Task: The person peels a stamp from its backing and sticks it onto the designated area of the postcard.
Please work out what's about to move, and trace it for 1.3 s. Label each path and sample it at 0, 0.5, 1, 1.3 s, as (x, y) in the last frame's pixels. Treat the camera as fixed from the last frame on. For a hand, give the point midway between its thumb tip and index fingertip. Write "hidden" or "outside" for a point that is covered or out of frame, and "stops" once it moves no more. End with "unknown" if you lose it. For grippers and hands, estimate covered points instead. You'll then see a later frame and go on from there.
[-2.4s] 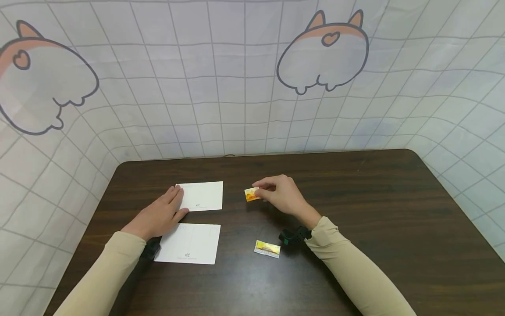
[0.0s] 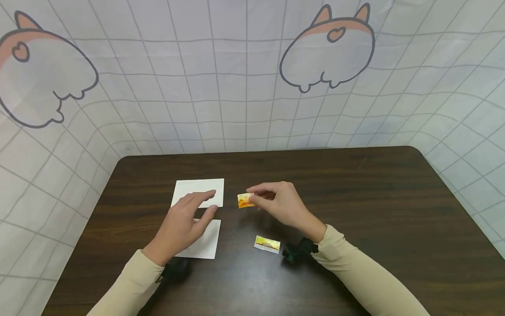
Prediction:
small orange and yellow stamp: (246, 200) (244, 207) (242, 210) (242, 210)
left hand: (217, 199) (232, 204) (237, 207) (236, 206)

